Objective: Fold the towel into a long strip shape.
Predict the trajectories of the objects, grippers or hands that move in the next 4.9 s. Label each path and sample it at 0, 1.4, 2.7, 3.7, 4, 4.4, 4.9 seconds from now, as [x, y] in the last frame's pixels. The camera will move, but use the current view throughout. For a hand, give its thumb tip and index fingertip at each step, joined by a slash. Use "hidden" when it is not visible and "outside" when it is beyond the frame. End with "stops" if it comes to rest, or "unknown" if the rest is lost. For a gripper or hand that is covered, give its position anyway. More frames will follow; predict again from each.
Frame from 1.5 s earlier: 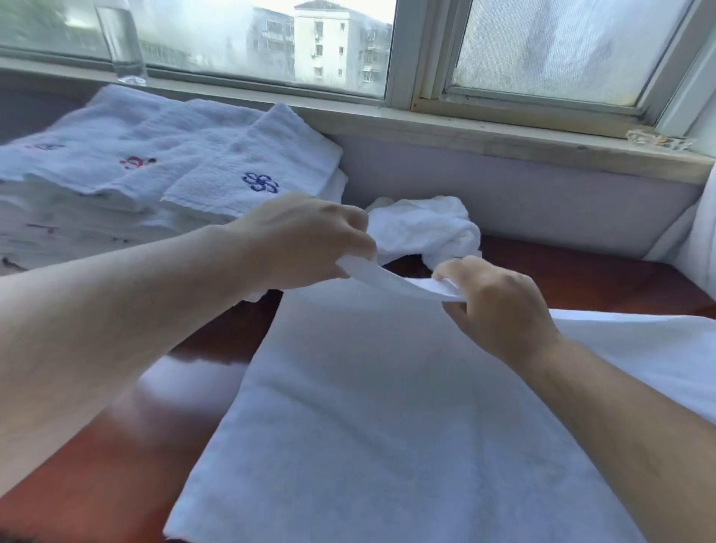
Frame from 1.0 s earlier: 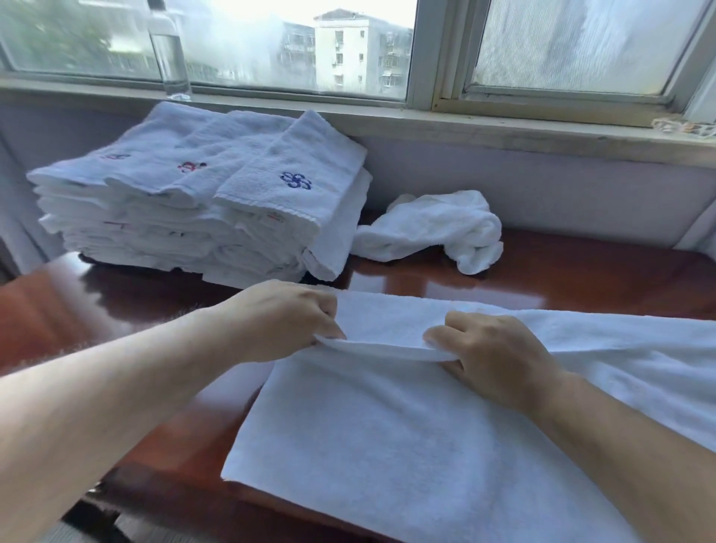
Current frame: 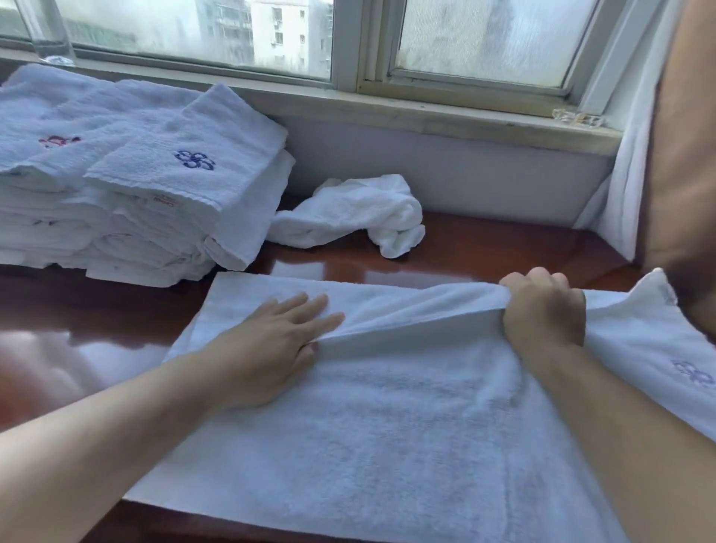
white towel with purple flower emblem: [447, 392] [474, 398] [449, 408] [415, 424] [429, 426] [400, 417] [376, 428]
left hand: [315, 336]/[346, 306] [476, 331]/[480, 324] [436, 371]/[484, 354] [530, 387]/[529, 335] [475, 356]/[490, 336] [313, 350]/[322, 296] [219, 295]/[248, 249]
right hand: [526, 298]/[517, 291] [674, 280]/[680, 271] outside [660, 344]/[705, 347] [579, 330]/[585, 320] [356, 317]/[377, 302] [337, 335]/[343, 303]

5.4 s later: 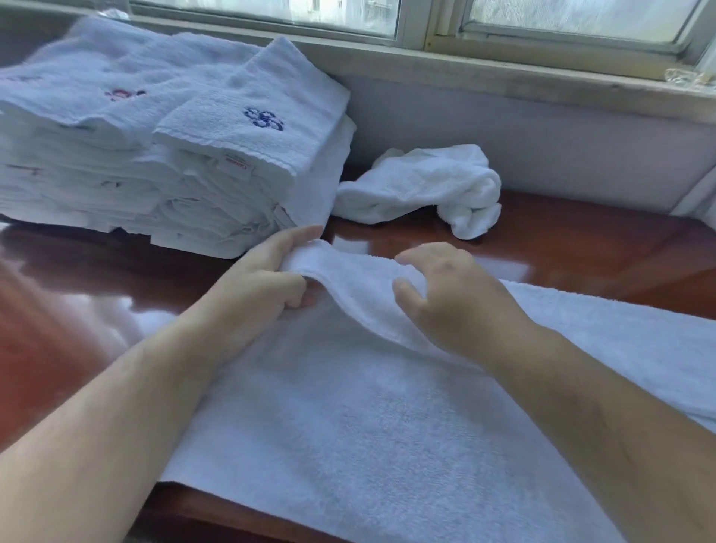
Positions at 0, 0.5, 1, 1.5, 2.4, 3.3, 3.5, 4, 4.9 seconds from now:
white towel with purple flower emblem: [470, 409] [449, 404] [453, 410] [460, 418] [525, 453] [520, 458] [522, 409] [471, 369] [448, 338]
left hand: [297, 296]/[326, 234] [310, 262]/[319, 232] [309, 272]/[311, 224] [343, 304]/[348, 270] [313, 529]/[327, 449] outside/[280, 504] [260, 430]/[263, 433] [315, 258]/[305, 264] [347, 251]/[346, 236]
right hand: [399, 280]/[396, 258] [382, 302]/[374, 270] [373, 304]/[370, 274] [399, 300]/[390, 295] outside/[391, 518] outside/[396, 540] [422, 454]/[428, 474] [432, 293]/[438, 308] [414, 275]/[428, 283]

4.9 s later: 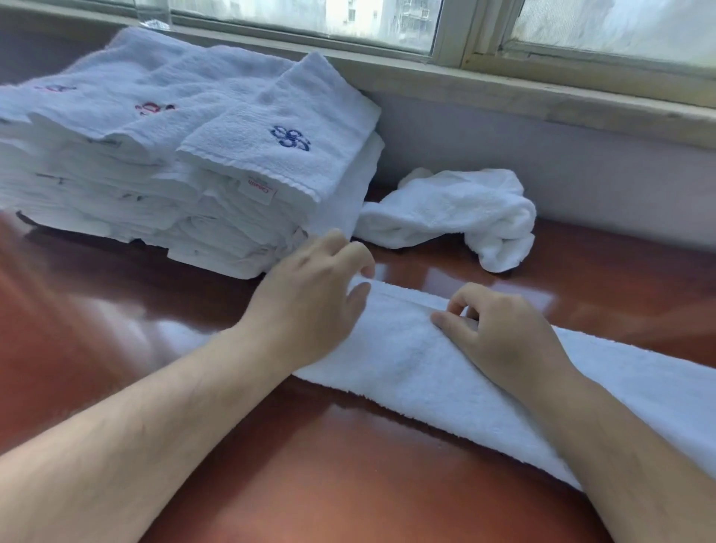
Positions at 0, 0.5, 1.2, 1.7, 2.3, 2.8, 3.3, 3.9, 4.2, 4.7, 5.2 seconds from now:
white towel with purple flower emblem: [470, 386] [506, 391] [522, 419] [535, 403] [503, 366] [526, 378] [483, 405] [446, 354] [444, 358] [411, 350] [381, 353]
left hand: [367, 284]/[366, 267] [416, 329]/[410, 286] [636, 408]/[608, 383] [622, 345]/[579, 340] [542, 304]/[506, 298] [556, 335]/[547, 314] [470, 353]/[490, 319] [606, 422]/[596, 364] [679, 413]/[672, 372] [632, 418]/[626, 366] [604, 392]/[591, 360]
right hand: [436, 312]/[451, 321] [541, 348]/[577, 380] [680, 421]/outside outside [664, 340]/[684, 365] [657, 344]/[684, 372] [599, 371]/[617, 391] outside outside outside [690, 426]/outside

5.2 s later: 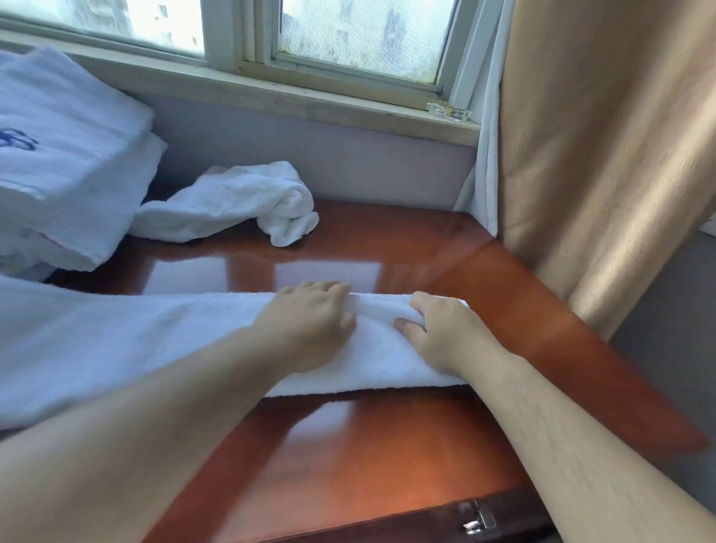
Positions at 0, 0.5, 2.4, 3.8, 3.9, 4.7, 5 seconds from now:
white towel with purple flower emblem: [168, 336] [216, 315] [263, 328] [267, 293] [264, 295] [212, 323] [210, 330]
left hand: [344, 312]/[344, 294] [369, 279]/[357, 284] [380, 327]/[388, 297] [117, 271]/[137, 254] [100, 277]/[127, 257] outside/[10, 249] [2, 287]/[2, 258]
right hand: [400, 319]/[424, 326] [449, 289]/[454, 286] [537, 277]/[545, 288] [208, 354]/[184, 327] [194, 362]/[166, 335] [119, 381]/[86, 355] [93, 396]/[84, 367]

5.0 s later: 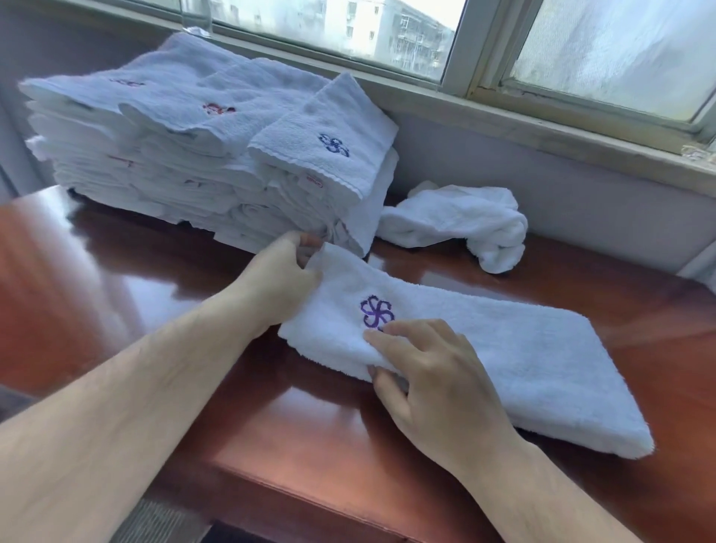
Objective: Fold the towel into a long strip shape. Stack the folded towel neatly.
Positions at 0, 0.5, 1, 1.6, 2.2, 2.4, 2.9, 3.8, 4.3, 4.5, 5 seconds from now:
white towel with purple flower emblem: [475, 347] [430, 350] [452, 360] [461, 362] [457, 382] [410, 375] [408, 379] [403, 395] [407, 384] [415, 386] [418, 386]
left hand: [321, 261]/[323, 238] [317, 260]/[349, 233] [415, 347]/[397, 278] [417, 350]/[396, 288] [444, 350]/[418, 316] [429, 339]/[374, 322] [401, 321]/[378, 340] [404, 309]/[409, 314] [419, 286]/[414, 285] [414, 280]/[406, 268] [400, 246]/[407, 240]
right hand: [382, 372]/[372, 344] [438, 318]/[428, 325] [454, 330]/[455, 295] [540, 328]/[529, 327] [573, 398]/[584, 369] [544, 336]/[557, 305] [492, 340]/[496, 338] [454, 296]/[440, 311] [455, 302]/[452, 300] [462, 296]/[458, 292] [471, 276]/[477, 246]

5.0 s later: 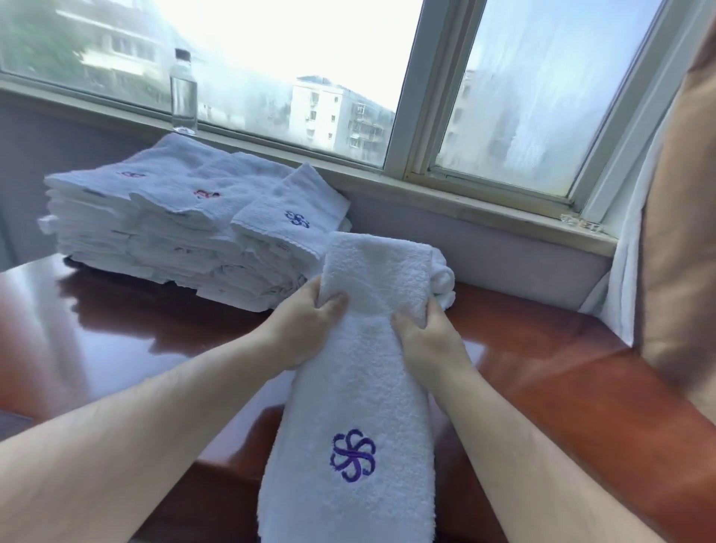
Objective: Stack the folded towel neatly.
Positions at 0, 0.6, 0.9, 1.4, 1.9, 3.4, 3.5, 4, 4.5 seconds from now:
white towel with purple flower emblem: [360, 392] [270, 266] [238, 233] [187, 193] [167, 152] stops
left hand: [345, 291]/[351, 287] [231, 164]/[237, 164] [185, 171]/[198, 169] [146, 193]/[156, 181] [121, 136]/[125, 143] [165, 173]/[131, 145] [169, 166]/[140, 138] [297, 216]/[283, 189] [397, 283]/[391, 257]
right hand: [395, 310]/[401, 289] [305, 203]/[296, 169] [264, 158]/[264, 130] [216, 135]/[211, 111] [204, 122]/[199, 107] [177, 138]/[194, 135] [189, 136]/[201, 137] [343, 194]/[339, 202] [436, 284]/[439, 276]

